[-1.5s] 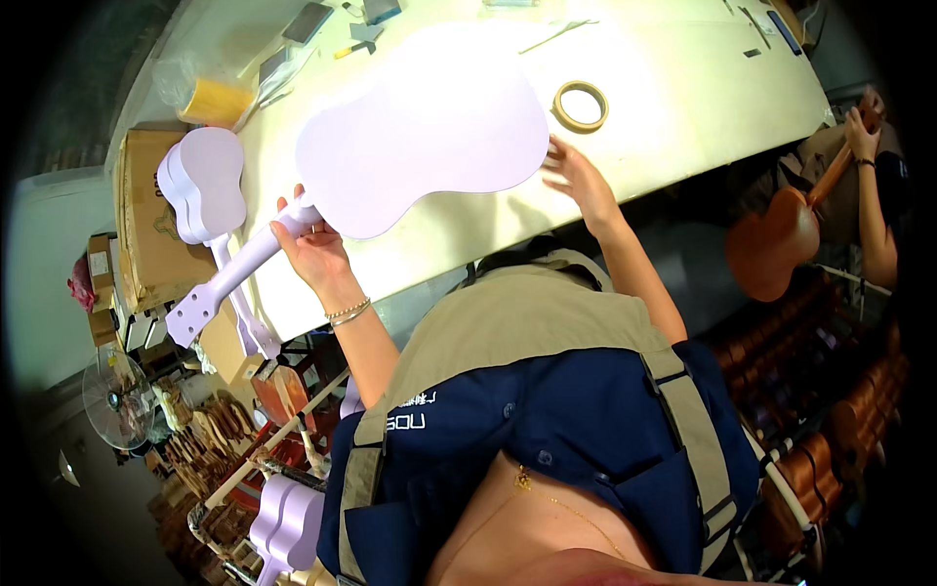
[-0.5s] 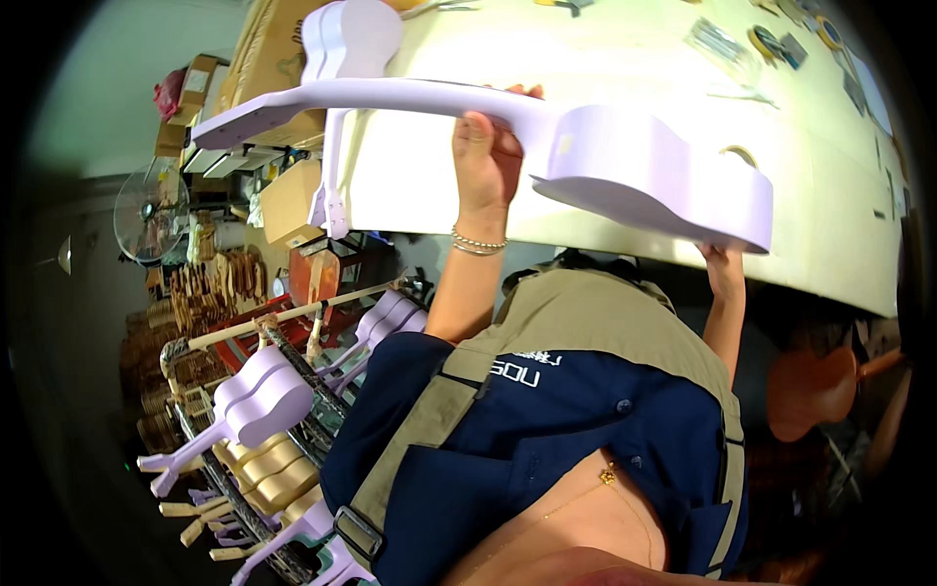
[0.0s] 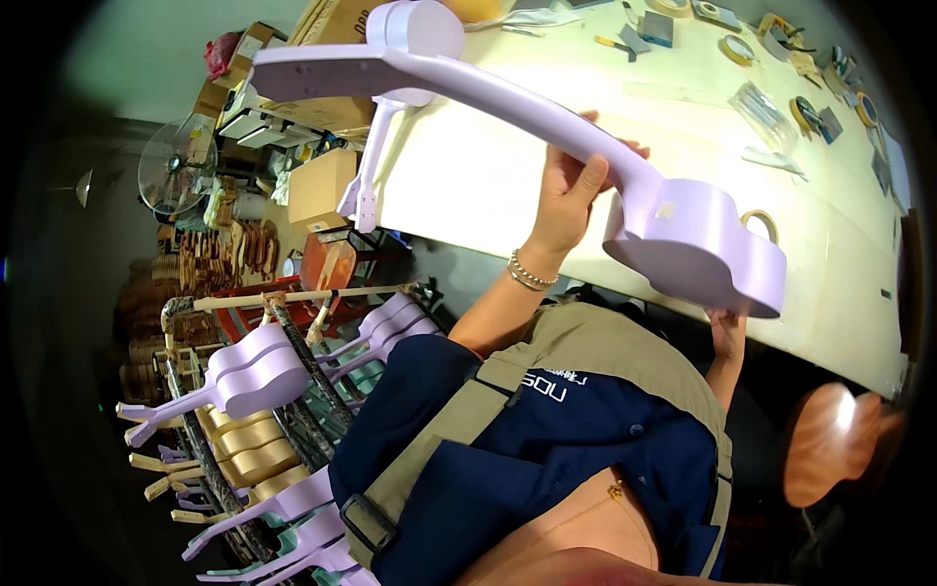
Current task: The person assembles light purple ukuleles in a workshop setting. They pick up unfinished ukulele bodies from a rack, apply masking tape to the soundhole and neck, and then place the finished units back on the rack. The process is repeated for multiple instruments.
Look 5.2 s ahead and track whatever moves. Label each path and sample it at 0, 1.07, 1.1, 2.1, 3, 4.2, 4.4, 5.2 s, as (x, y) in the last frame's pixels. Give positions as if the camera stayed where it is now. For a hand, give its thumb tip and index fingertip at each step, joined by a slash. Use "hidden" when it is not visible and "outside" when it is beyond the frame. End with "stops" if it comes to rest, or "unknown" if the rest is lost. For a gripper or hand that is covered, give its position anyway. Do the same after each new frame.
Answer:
light purple ukulele: (644, 212) (659, 202) (659, 201) (474, 178) (386, 352) (294, 467) stops
left hand: (599, 158)/(591, 116) (525, 135)/(547, 102) (525, 134)/(548, 102) (434, 126)/(405, 103) (292, 374)/(264, 384) (206, 495)/(201, 497) (210, 493)/(200, 517) (212, 381)/(216, 400)
right hand: (715, 310)/(736, 277) (759, 283)/(738, 253) (759, 284)/(739, 254) (718, 246)/(670, 247) (646, 205)/(616, 236) (515, 221)/(508, 238) (513, 219)/(505, 236) (552, 219)/(542, 230)

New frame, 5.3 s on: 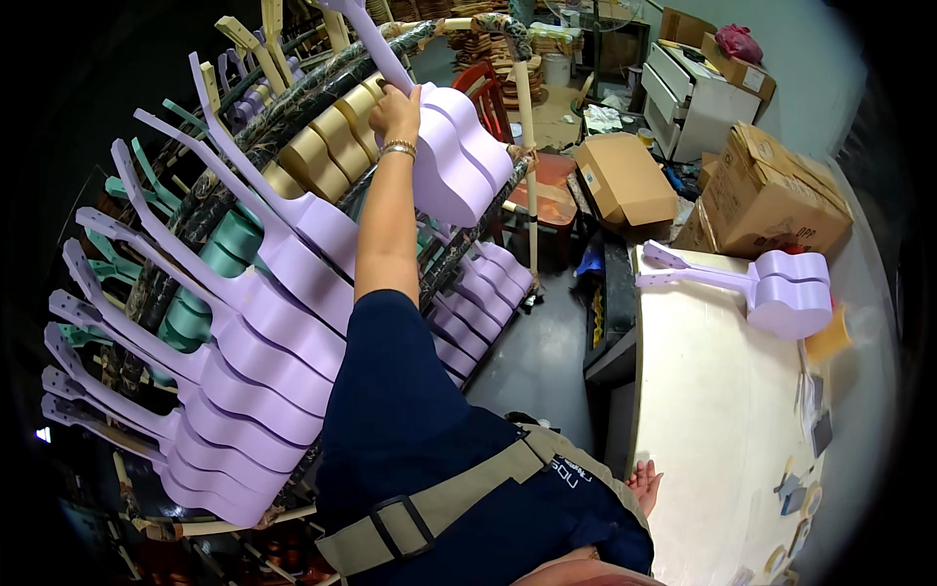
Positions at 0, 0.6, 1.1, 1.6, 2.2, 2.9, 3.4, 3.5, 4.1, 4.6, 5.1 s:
light purple ukulele: (430, 132) (635, 383) (648, 472) (667, 462) (688, 453) (692, 467) (692, 467) (693, 470) (692, 460) (697, 472) (699, 473)
left hand: (421, 89)/(391, 95) (636, 331)/(643, 320) (708, 476)/(708, 464) (727, 449)/(726, 443) (732, 417)/(732, 416) (748, 450)/(751, 446) (741, 432)/(740, 437) (738, 430)/(737, 434) (743, 426)/(739, 429) (750, 437)/(745, 434) (751, 434)/(748, 436)
right hand: (664, 471)/(651, 459) (669, 500)/(656, 474) outside/(659, 562) outside/(664, 568) outside/(672, 574) outside/(662, 583) outside outside (690, 571)/(711, 576) (686, 581)/outside outside

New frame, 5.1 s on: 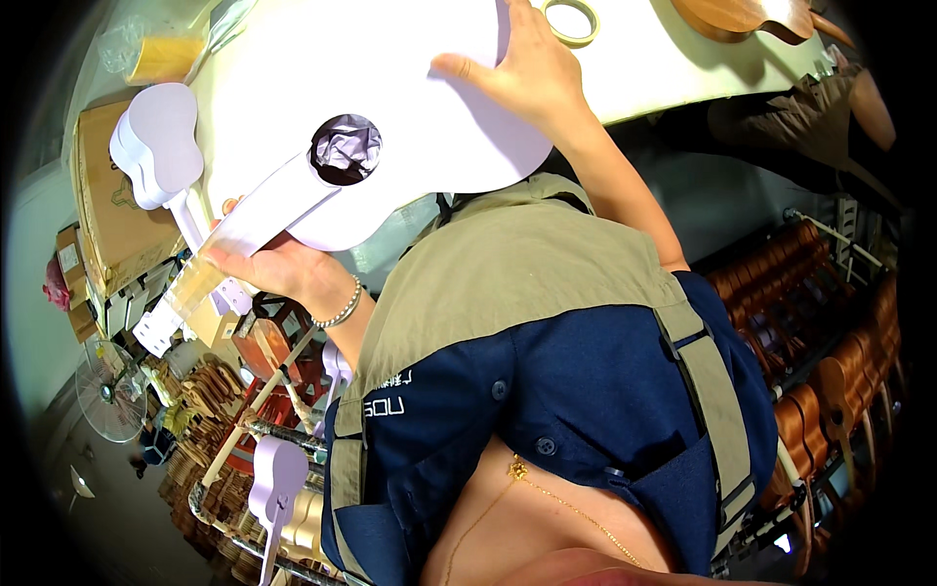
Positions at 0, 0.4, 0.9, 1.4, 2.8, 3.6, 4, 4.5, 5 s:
light purple ukulele: (322, 164) (318, 153) (329, 138) (352, 157) (487, 66) (395, 19) (480, 1) (517, 20) (482, 27)
roll of masking tape: (568, 21) (568, 21) (568, 21) (568, 21) (568, 21) outside outside (672, 5) outside
left hand: (205, 257)/(219, 215) (214, 233)/(228, 204) (201, 222)/(216, 177) (224, 184)/(216, 153) (482, 24)/outside outside outside outside outside
right hand: (457, 47)/outside (521, 28)/(499, 33) (532, 41)/(504, 50) (546, 69)/(521, 87) (504, 140)/(504, 117) outside (554, 3)/outside outside outside

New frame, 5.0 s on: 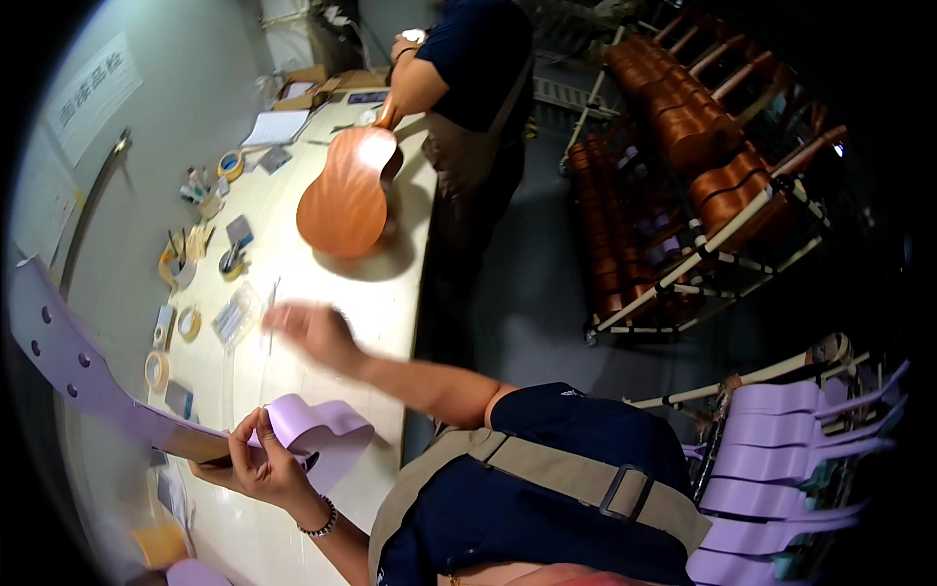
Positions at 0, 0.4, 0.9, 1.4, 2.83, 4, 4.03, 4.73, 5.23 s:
light purple ukulele: (286, 439) (251, 476) (255, 489) (264, 499) (323, 568) (349, 583) (348, 580) (299, 532) (271, 463)
roll of masking tape: (300, 315) (267, 326) (252, 363) (252, 361) (334, 340) stops
left hand: (255, 419)/(251, 423) (211, 461)/(222, 435) (224, 470)/(210, 440) (236, 472)/(216, 447) outside outside outside (281, 577)/(261, 580) (245, 462)/(221, 466)
right hand: (285, 309)/(279, 312) (262, 396)/(249, 369) (267, 425)/(269, 413) (277, 454)/(266, 421) (312, 429)/(313, 444) (353, 488)/(291, 457) (354, 485)/(293, 454) (342, 462)/(276, 442) (298, 437)/(262, 394)

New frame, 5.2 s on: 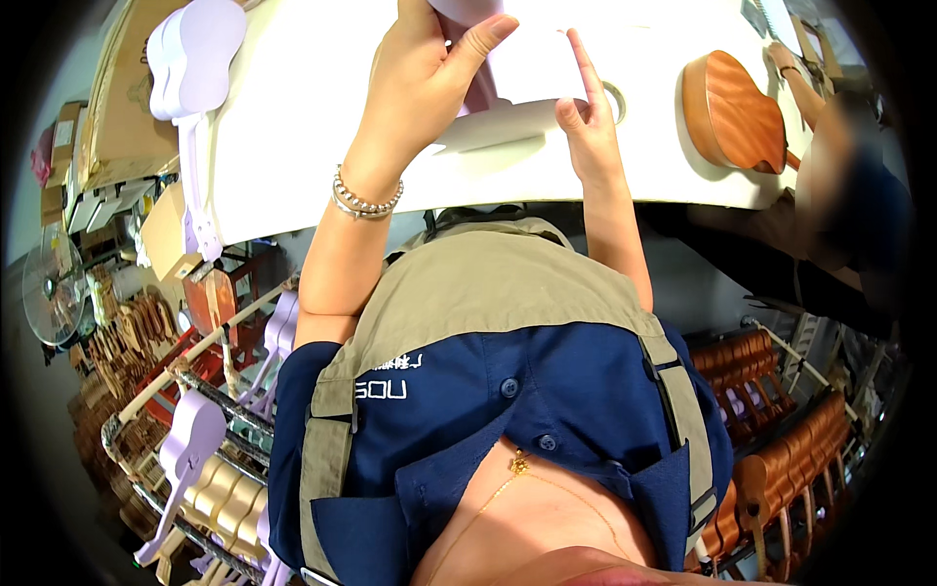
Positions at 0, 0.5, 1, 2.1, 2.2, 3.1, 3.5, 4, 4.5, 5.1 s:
light purple ukulele: (495, 62) (454, 68) (405, 105) (613, 145) (608, 136) (458, 85) (404, 103) (410, 98) (427, 112) (477, 131)
left hand: (500, 25)/outside (401, 27)/(397, 8) (284, 97)/(313, 68) (694, 125)/(693, 52) (681, 94)/(681, 54) (324, 26)/outside (288, 101)/(308, 78) (284, 107)/(297, 86) (315, 98)/(318, 70) (395, 122)/(391, 68)
right hand: (557, 101)/(572, 38) (648, 119)/(632, 75) (642, 148)/(606, 131) (597, 184)/(573, 156) (597, 185)/(573, 158) (661, 189)/(630, 158) (649, 173)/(618, 130) (633, 155)/(602, 122) (620, 162)/(597, 141) (612, 186)/(622, 149)

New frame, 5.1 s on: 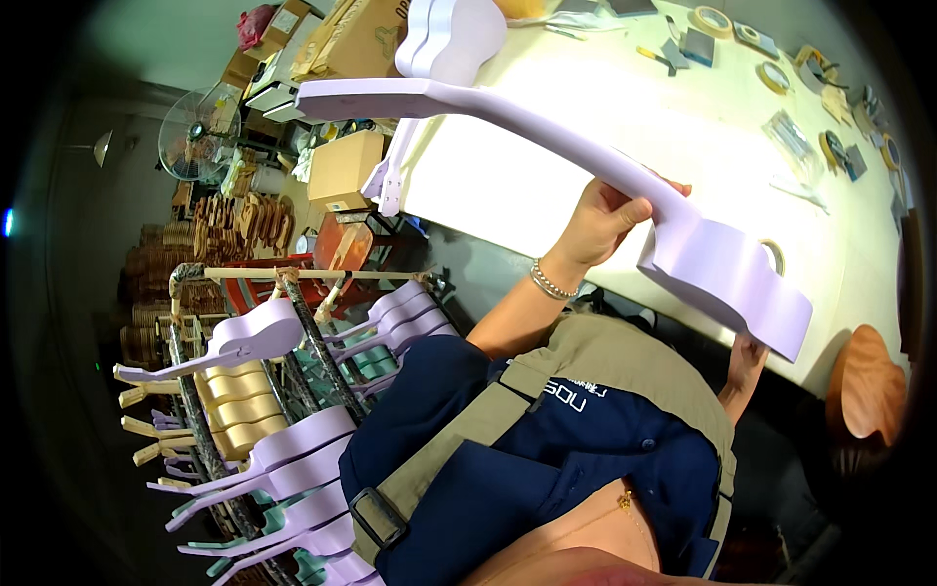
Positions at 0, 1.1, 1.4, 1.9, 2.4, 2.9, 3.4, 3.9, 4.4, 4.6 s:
light purple ukulele: (676, 242) (632, 188) (503, 165) (481, 180) (534, 168) (653, 192) (653, 191) (669, 206) (659, 206) (649, 200)
roll of masking tape: (770, 258) (770, 258) (770, 258) (770, 258) (770, 258) (728, 139) (703, 155) (722, 156) (719, 134) (729, 144)
left hand: (650, 207)/(658, 163) (576, 133)/(576, 108) (503, 104)/(491, 88) (469, 117)/(454, 102) (528, 92)/(516, 73) (682, 130)/(696, 71) (698, 148)/(710, 129) (715, 165)/(714, 161) (712, 153)/(705, 145) (692, 141)/(684, 135)
right hand: (744, 338)/(764, 309) (728, 288)/(701, 278) (731, 272)/(685, 264) (724, 269)/(685, 263) (738, 279)/(757, 269) (738, 179)/(738, 156) (728, 210)/(725, 186) (722, 179)/(726, 160) (721, 160)/(723, 153) (768, 146)/(755, 142)

